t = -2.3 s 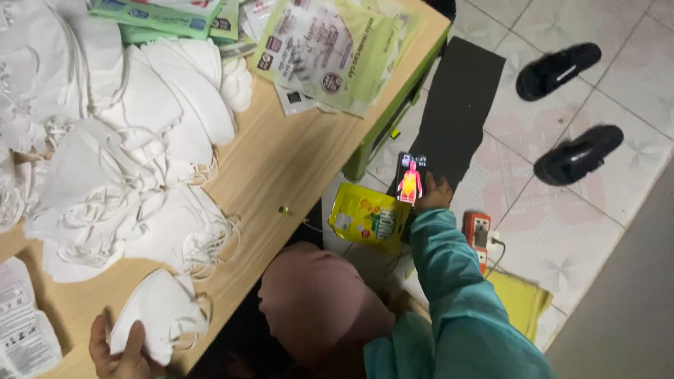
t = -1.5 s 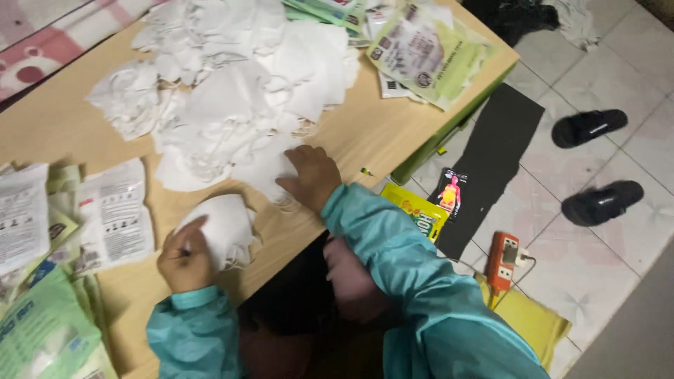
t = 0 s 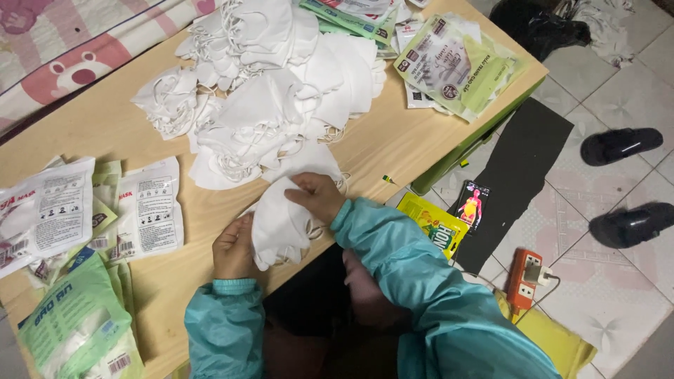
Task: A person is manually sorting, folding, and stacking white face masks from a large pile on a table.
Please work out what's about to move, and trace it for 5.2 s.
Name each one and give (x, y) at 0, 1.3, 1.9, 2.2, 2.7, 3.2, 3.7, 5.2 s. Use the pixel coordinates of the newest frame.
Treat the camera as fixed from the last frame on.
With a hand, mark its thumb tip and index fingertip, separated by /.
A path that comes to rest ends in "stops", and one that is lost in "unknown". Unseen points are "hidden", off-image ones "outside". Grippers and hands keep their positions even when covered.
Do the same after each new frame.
yellow plastic packet: (432, 223) (432, 223) (432, 223) (432, 223) (431, 220) (431, 215) (395, 196) (395, 196)
stack of white face masks: (279, 230) (260, 211) (280, 219) (274, 207) (278, 203) (278, 206) (276, 204) (259, 208)
left hand: (244, 219)/(249, 216) (234, 214)/(228, 209) (237, 209)/(255, 204) (254, 211)/(251, 203) (260, 210)/(257, 209) (260, 211)/(251, 211) (258, 203)/(247, 199) (248, 211)/(236, 208)
right hand: (288, 194)/(291, 184) (316, 170)/(325, 147) (307, 182)/(308, 168) (408, 182)/(412, 172) (440, 239)/(447, 239) (444, 231)/(446, 234) (433, 178)/(431, 170) (318, 169)/(321, 160)

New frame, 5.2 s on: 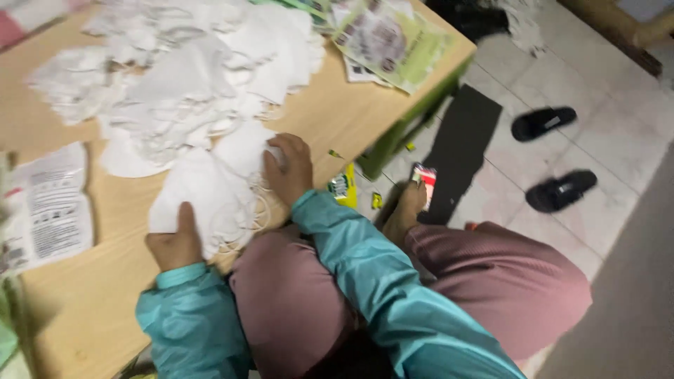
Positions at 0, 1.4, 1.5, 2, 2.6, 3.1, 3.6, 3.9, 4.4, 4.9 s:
stack of white face masks: (202, 200) (210, 202) (211, 204) (234, 218) (230, 209) (227, 206) (230, 199) (237, 203) stops
left hand: (188, 203)/(174, 201) (186, 214)/(142, 197) (186, 216)/(143, 197) (195, 214)/(193, 203) (206, 217)/(171, 201) (203, 217)/(187, 202) (208, 214)/(213, 205) (215, 204)/(213, 196) (212, 202)/(205, 197) (196, 203)/(205, 199)
right hand: (267, 155)/(270, 145) (262, 153)/(267, 145) (272, 154)/(271, 151) (268, 171)/(268, 167) (272, 158)/(285, 133) (300, 145)/(298, 139) (303, 124)/(307, 128) (295, 132)/(293, 130) (281, 146)/(295, 126) (283, 133)/(286, 128)

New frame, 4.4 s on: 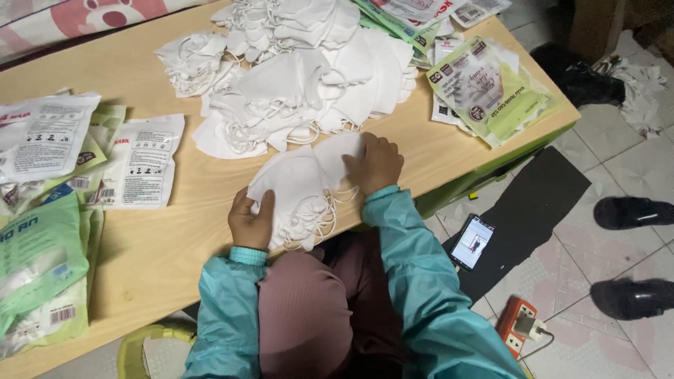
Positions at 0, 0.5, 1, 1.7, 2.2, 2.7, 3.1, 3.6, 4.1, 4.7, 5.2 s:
stack of white face masks: (292, 195) (291, 199) (292, 197) (292, 196) (297, 193) (298, 188) (300, 191) (301, 191) (294, 198) (299, 197) (312, 181)
white face mask: hidden hidden hidden (348, 150) (346, 151) (303, 166) (294, 177) hidden hidden hidden hidden
white face mask: hidden hidden hidden hidden hidden (370, 143) (370, 143) (346, 147) (306, 179) hidden hidden
left hand: (271, 193)/(266, 186) (258, 191)/(266, 188) (270, 194)/(264, 184) (271, 194)/(265, 185) (270, 194)/(263, 184) (265, 188)/(261, 174) (273, 194)/(239, 165) (277, 195)/(278, 184) (265, 191)/(271, 189) (249, 198)/(243, 205) (194, 217)/(194, 221)
right hand: (345, 157)/(364, 141) (351, 147)/(356, 142) (286, 105)/(280, 95) (381, 174)/(371, 162) (364, 146)/(368, 137) (336, 161)/(333, 152) (324, 168)/(324, 167) (361, 148)/(366, 142) (314, 181)/(319, 176) (327, 181)/(332, 163) (293, 223)/(292, 184)

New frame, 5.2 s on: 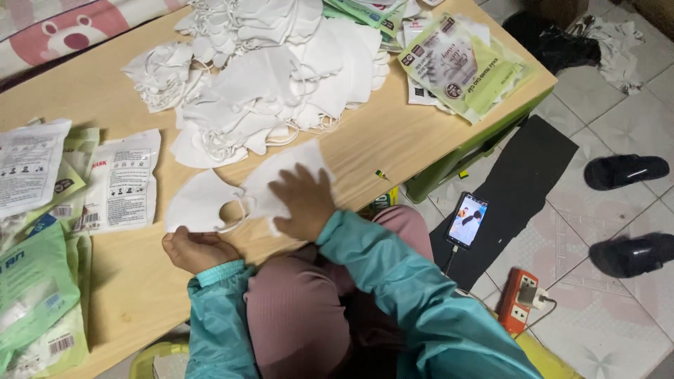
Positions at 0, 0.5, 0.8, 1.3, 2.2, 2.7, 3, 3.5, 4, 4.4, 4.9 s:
stack of white face masks: (290, 179) (310, 158) (297, 161) stops
stack of white face masks: (205, 202) (269, 200) (270, 198) (265, 200) (246, 207) (246, 207) (250, 200) (255, 199) (256, 204) (248, 202) (250, 203)
left hand: (175, 228)/(175, 232) (249, 207)/(239, 205) (247, 205)/(237, 182) (249, 201)/(239, 186) (226, 202)/(221, 194) (222, 199)/(221, 193) (231, 203)/(227, 195) (231, 204)/(232, 192) (221, 199)/(233, 192) (227, 203)/(199, 189) (226, 200)/(225, 195)
right hand: (277, 223)/(271, 184) (323, 167)/(328, 135) (335, 158)/(335, 147) (331, 161)/(335, 148) (259, 189)/(259, 178) (278, 176)/(276, 172) (243, 209)/(241, 207) (303, 169)/(306, 162) (267, 193)/(263, 190) (290, 180)/(293, 163) (309, 155)/(310, 147)

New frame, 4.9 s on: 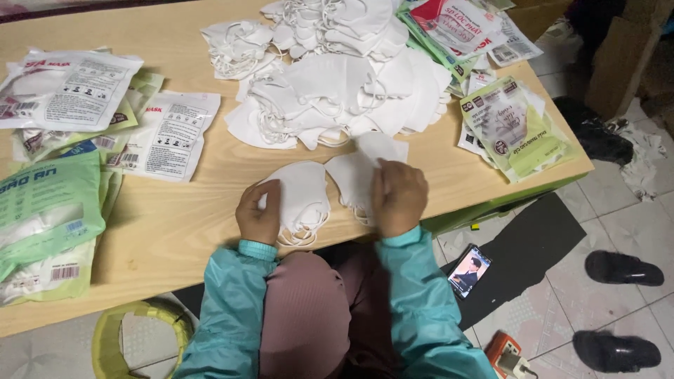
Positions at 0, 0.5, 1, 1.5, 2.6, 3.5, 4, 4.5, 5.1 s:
left hand: (277, 187)/(277, 183) (273, 191)/(265, 174) (273, 189)/(275, 181) (277, 192)/(262, 170) (280, 192)/(273, 173) (280, 192)/(279, 182) stops
right hand: (376, 170)/(378, 163) (319, 192)/(325, 181) (354, 181)/(353, 169) (350, 191)/(356, 170) (367, 203)/(372, 187) (352, 200)/(357, 186) (373, 188)/(376, 181) (330, 205)/(325, 201) (366, 187)/(367, 182)

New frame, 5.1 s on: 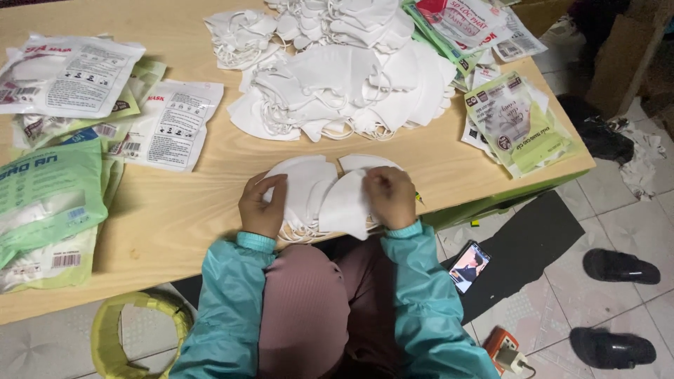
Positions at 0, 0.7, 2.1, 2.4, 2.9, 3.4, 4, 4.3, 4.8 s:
stack of white face masks: (300, 193) (307, 195) (308, 194) (307, 194) (305, 200) (289, 177) (376, 162) (385, 164) (384, 166)
white face mask: hidden hidden hidden hidden hidden hidden (267, 178) (311, 193) (314, 199)
left hand: (284, 182)/(284, 177) (283, 184)/(282, 180) (285, 184)/(278, 173) (283, 183)/(269, 161) (287, 187)/(289, 183) (250, 182)/(242, 168) (246, 183)/(242, 174) (293, 194)/(267, 164) (291, 195)/(295, 182)
right hand: (368, 183)/(368, 178) (358, 170)/(366, 155) (362, 173)/(377, 150) (381, 187)/(400, 169) (365, 173)/(368, 162) (296, 213)/(296, 208) (358, 190)/(368, 165) (385, 171)/(405, 152) (404, 168)/(402, 163)

